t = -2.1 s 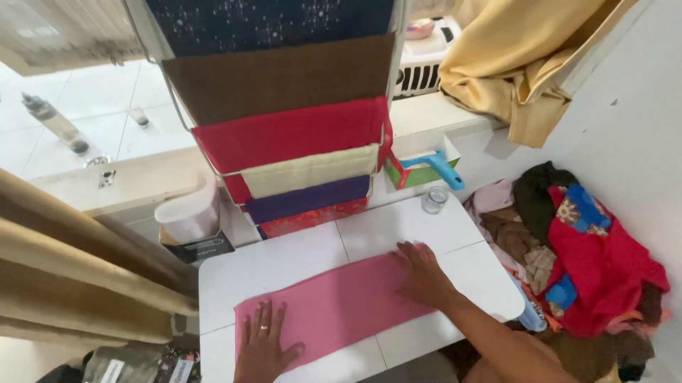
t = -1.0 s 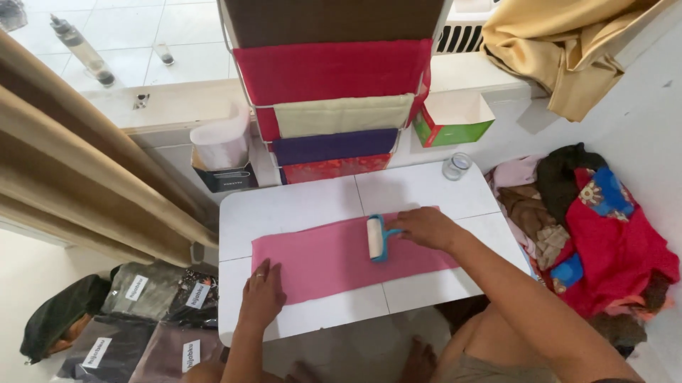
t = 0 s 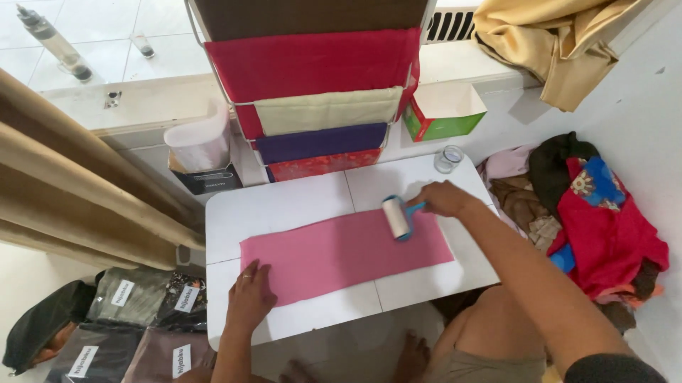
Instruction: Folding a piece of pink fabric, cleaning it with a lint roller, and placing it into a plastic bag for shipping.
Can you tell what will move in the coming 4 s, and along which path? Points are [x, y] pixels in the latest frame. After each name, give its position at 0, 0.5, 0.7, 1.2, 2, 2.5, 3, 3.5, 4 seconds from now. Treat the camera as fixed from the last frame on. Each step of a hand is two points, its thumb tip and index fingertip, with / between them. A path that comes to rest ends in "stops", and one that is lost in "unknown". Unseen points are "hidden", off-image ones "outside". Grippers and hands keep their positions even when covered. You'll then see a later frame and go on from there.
blue-handled lint roller: [403, 215] [381, 218] [353, 243] [430, 228] [440, 240] [300, 276] [257, 287] [316, 240] [259, 251]
left hand: [268, 298]/[267, 267] [270, 295]/[268, 267] [270, 295]/[265, 265] [267, 295]/[265, 267] [255, 304]/[253, 288] [225, 298]/[221, 286] [229, 297]/[224, 284] [233, 294]/[229, 280] [245, 291]/[241, 281]
right hand: [421, 211]/[404, 207] [404, 219]/[388, 210] [375, 239]/[356, 235] [450, 225]/[432, 218] [461, 240]/[445, 235] [310, 281]/[301, 278] [271, 289]/[261, 285] [327, 233]/[320, 236] [272, 248]/[259, 247]

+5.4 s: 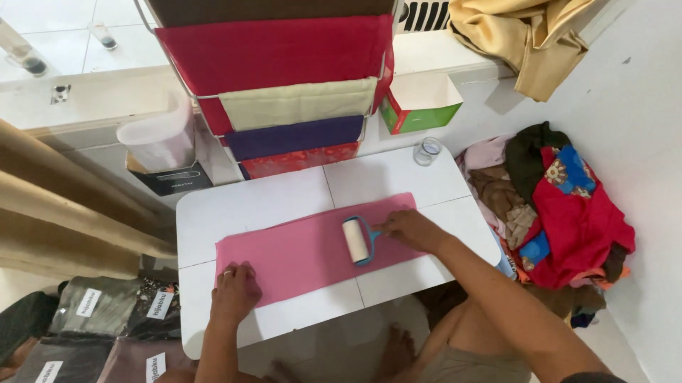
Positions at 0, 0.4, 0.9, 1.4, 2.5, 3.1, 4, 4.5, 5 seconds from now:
blue-handled lint roller: [363, 238] [411, 222] [367, 245] [425, 232] [227, 250] [255, 265] [296, 268] [420, 229] [438, 97]
left hand: [247, 286]/[253, 277] [246, 286]/[254, 276] [249, 291]/[253, 277] [247, 284]/[242, 267] [211, 299]/[206, 283] [202, 299]/[194, 282] [239, 302]/[229, 283] [222, 298]/[220, 291] [250, 280]/[242, 254]
right hand: [389, 233]/[372, 230] [434, 221]/[419, 214] [391, 239]/[374, 233] [438, 245]/[438, 227] [243, 249]/[235, 245] [269, 260]/[263, 262] [318, 263]/[317, 265] [442, 228]/[423, 221] [455, 117]/[457, 90]

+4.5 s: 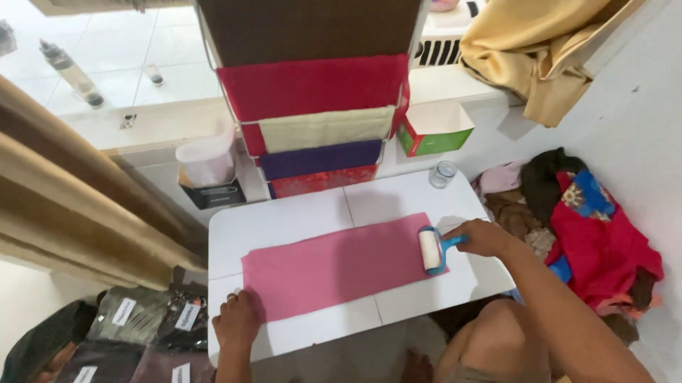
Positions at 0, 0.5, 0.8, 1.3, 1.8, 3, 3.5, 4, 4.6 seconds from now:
pink fabric: [343, 266] [343, 266] [343, 266] [343, 266] [346, 244] [346, 272] stops
blue-handled lint roller: [438, 248] [452, 124] [444, 133] [444, 133] [444, 133] [444, 133] [439, 131] [373, 218] [419, 240]
left hand: [249, 309]/[247, 302] [276, 292]/[269, 268] [254, 275]/[257, 253] [266, 265]/[271, 245] [246, 256]/[250, 250] [257, 305]/[276, 270] [256, 301]/[266, 274] [262, 303]/[268, 287] [264, 308]/[274, 284]
right hand: [460, 247]/[441, 240] [468, 141]/[469, 118] [441, 141]/[468, 99] [408, 229]/[398, 217] [434, 213]/[428, 208] [433, 273]/[413, 245] [430, 137]/[464, 114] [398, 225]/[384, 210] [437, 238]/[422, 231]

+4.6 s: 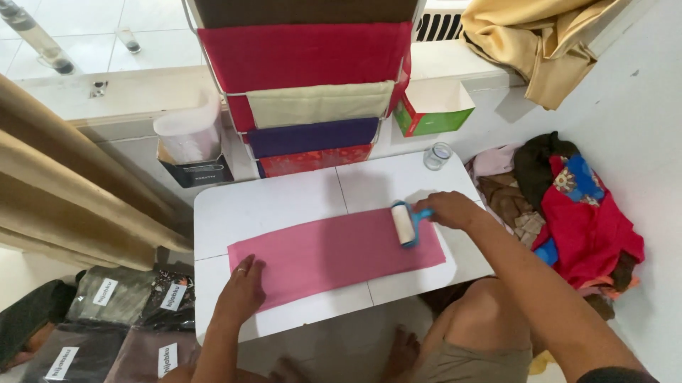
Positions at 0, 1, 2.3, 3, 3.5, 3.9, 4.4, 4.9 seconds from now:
blue-handled lint roller: [410, 221] [417, 216] [388, 251] [443, 237] [343, 263] [266, 287] [261, 287] [269, 253]
left hand: [252, 288]/[262, 264] [254, 291]/[260, 265] [255, 301]/[258, 281] [242, 292]/[255, 285] [241, 300]/[249, 291] [228, 299]/[232, 284] [221, 292]/[222, 278] [222, 284]/[222, 268]
right hand: [429, 219]/[413, 212] [429, 231]/[429, 218] [410, 251]/[395, 243] [468, 237]/[447, 229] [362, 257]/[342, 253] [290, 290]/[284, 288] [286, 277]/[272, 272] [286, 248]/[270, 247]

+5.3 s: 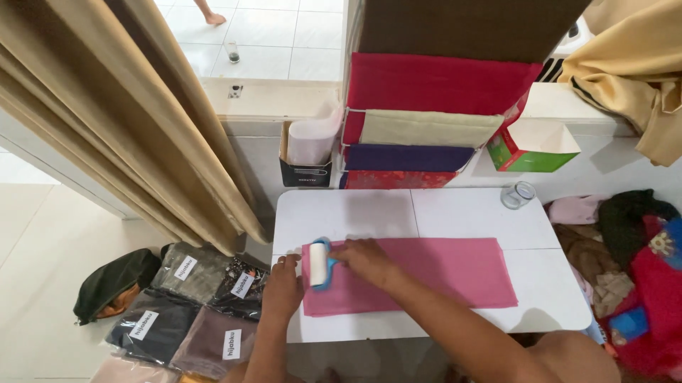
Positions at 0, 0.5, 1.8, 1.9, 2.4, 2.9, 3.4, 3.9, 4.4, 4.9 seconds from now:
blue-handled lint roller: [324, 263] [379, 253] [495, 248] [503, 247] [367, 271] [371, 272] [508, 270] [499, 256] [506, 304] [540, 143]
left hand: [298, 276]/[299, 261] [299, 281]/[304, 262] [308, 282]/[311, 278] [306, 285]/[308, 279] [298, 282]/[301, 261] [311, 296]/[313, 266] [315, 285]/[319, 269] [323, 290]/[333, 286] [318, 292]/[328, 284] [322, 293]/[328, 281]
right hand: [329, 255]/[341, 268] [397, 250]/[381, 245] [520, 250]/[500, 239] [525, 248]/[506, 238] [374, 269]/[380, 275] [397, 279]/[387, 274] [537, 277]/[516, 264] [508, 269]/[505, 262] [519, 310]/[518, 300] [551, 151]/[555, 148]

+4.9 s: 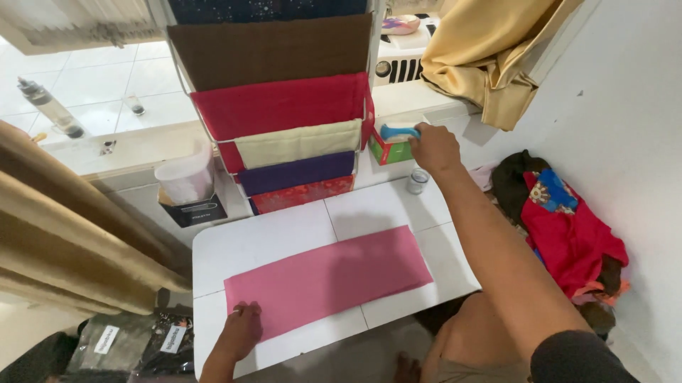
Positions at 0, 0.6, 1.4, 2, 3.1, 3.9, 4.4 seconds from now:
blue-handled lint roller: [403, 133] [412, 140] [412, 140] [412, 140] [412, 140] [399, 137] [369, 251]
left hand: [251, 321]/[258, 306] [279, 297]/[260, 276] [342, 260]/[322, 244] [314, 249]/[335, 244] [335, 298]/[313, 270] [326, 311]/[307, 279] [323, 323]/[293, 288]
right hand: [411, 138]/[416, 135] [395, 250]/[420, 233] [403, 245]/[405, 241] [363, 250]/[360, 238] [341, 281]/[347, 247] [390, 141]/[416, 122] [383, 260]/[374, 244]

